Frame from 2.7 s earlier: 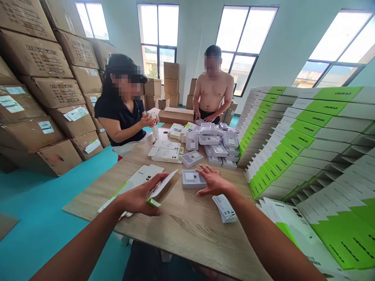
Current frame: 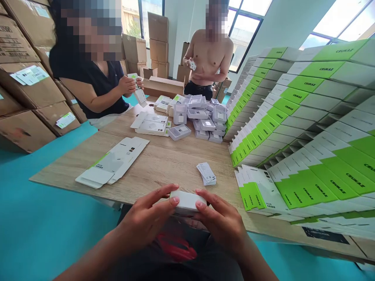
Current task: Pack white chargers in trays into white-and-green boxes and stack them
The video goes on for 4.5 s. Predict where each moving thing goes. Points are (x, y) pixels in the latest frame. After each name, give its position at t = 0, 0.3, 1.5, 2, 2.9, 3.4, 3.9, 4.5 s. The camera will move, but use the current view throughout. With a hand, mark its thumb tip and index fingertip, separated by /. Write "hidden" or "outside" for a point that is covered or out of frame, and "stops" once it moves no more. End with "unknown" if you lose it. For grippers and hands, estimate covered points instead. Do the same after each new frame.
white-and-green box: (187, 205) (196, 211) (273, 189) stops
white-and-green box: (152, 125) (152, 125) (152, 125) (152, 125) (146, 148) (149, 149) (143, 164) (154, 161)
plastic tray with white charger: (179, 132) (179, 132) (179, 132) (175, 128) (172, 125) (171, 146) stops
small white leaflet: hidden hidden hidden hidden hidden (205, 172) (205, 171) (213, 165)
left hand: (167, 209)/(180, 202) (180, 217)/(186, 198) (176, 193)/(181, 186) (171, 189)/(177, 188) (140, 146)/(139, 142) (150, 154)/(143, 146) (153, 174)/(150, 161) (159, 171)/(159, 160)
right hand: (200, 214)/(195, 204) (205, 226)/(209, 195) (230, 210)/(230, 190) (162, 134)/(163, 125) (159, 135)/(163, 138) (204, 177)/(203, 168) (205, 177)/(204, 167) (216, 162)/(210, 162)

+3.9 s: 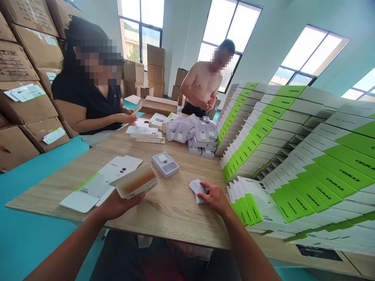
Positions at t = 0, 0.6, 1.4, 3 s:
white-and-green box: (136, 183) (148, 179) (149, 187) (163, 187)
plastic tray with white charger: (165, 164) (165, 164) (162, 162) (196, 200)
small white leaflet: (199, 187) (206, 181) hidden hidden
left hand: (146, 193)/(143, 180) (153, 190)/(153, 178) (145, 198)/(153, 172) (155, 200)/(171, 172)
right hand: (199, 194)/(198, 184) (208, 179)/(203, 179) (164, 173)/(168, 159) (203, 218)/(192, 179)

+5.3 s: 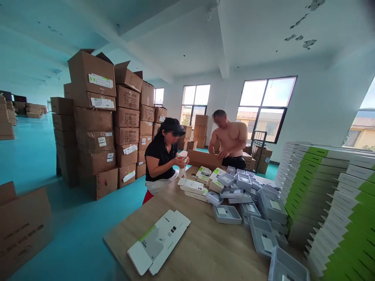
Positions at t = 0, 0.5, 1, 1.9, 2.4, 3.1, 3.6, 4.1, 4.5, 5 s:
white-and-green box: (195, 189) (195, 189) (195, 189) (195, 189) (198, 212) (207, 279) (224, 264) outside (227, 270) outside
plastic tray with white charger: (287, 268) (287, 268) (287, 268) (287, 268) (287, 268) (287, 268) (287, 268) (287, 268) (290, 280) (291, 280)

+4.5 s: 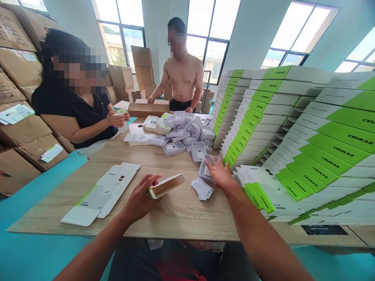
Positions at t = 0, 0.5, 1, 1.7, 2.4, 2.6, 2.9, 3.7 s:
white-and-green box: (167, 186) (162, 197) (152, 183) (161, 207) (183, 222) (183, 225) (183, 224) (195, 238)
plastic tray with white charger: (208, 169) (209, 169) (198, 180) (162, 201) (183, 219) hidden hidden hidden
left hand: (159, 192)/(162, 177) (152, 217)/(169, 185) (152, 208)/(159, 171) unknown
right hand: (206, 178)/(203, 162) (210, 171)/(200, 162) (206, 188)/(194, 161) (176, 220)/(188, 170) (201, 230)/(192, 225) (199, 233)/(194, 234) (190, 227)/(192, 224) (204, 240)/(199, 217)

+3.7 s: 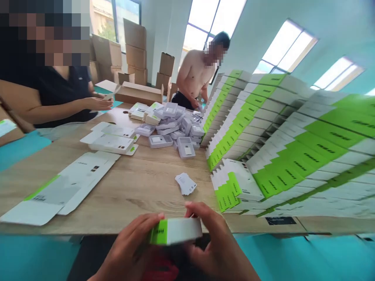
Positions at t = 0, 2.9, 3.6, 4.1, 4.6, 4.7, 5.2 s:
white-and-green box: (176, 231) (248, 180) stops
white-and-green box: (114, 145) (125, 138) (135, 188) (141, 202) (156, 178) (158, 176) (151, 167)
small white leaflet: hidden hidden (187, 179) (193, 173) (172, 183) (167, 181) hidden
left hand: (160, 231)/(165, 210) (116, 152)/(135, 145) (146, 168)/(127, 171) (115, 190)/(150, 186) unknown

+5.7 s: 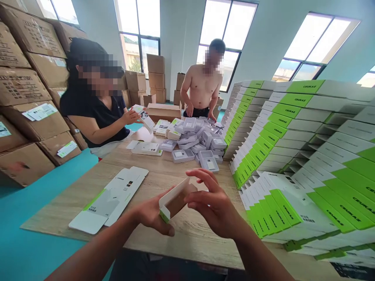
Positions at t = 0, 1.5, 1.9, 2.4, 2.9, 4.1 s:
white-and-green box: (175, 200) (143, 185) (140, 201) (158, 197) (176, 211) (198, 251)
plastic tray with white charger: (208, 161) (180, 172) (170, 179) (190, 201) (174, 202) hidden
left hand: (175, 238)/(190, 189) (144, 217)/(150, 173) (138, 230)/(148, 177) (152, 223)/(164, 180) (174, 243)/(186, 204) (184, 247)/(185, 235)
right hand: (192, 201)/(186, 198) (194, 189)/(189, 166) (180, 189)/(174, 172) (209, 220)/(195, 183) (186, 229)/(203, 174) (204, 245)/(204, 242)

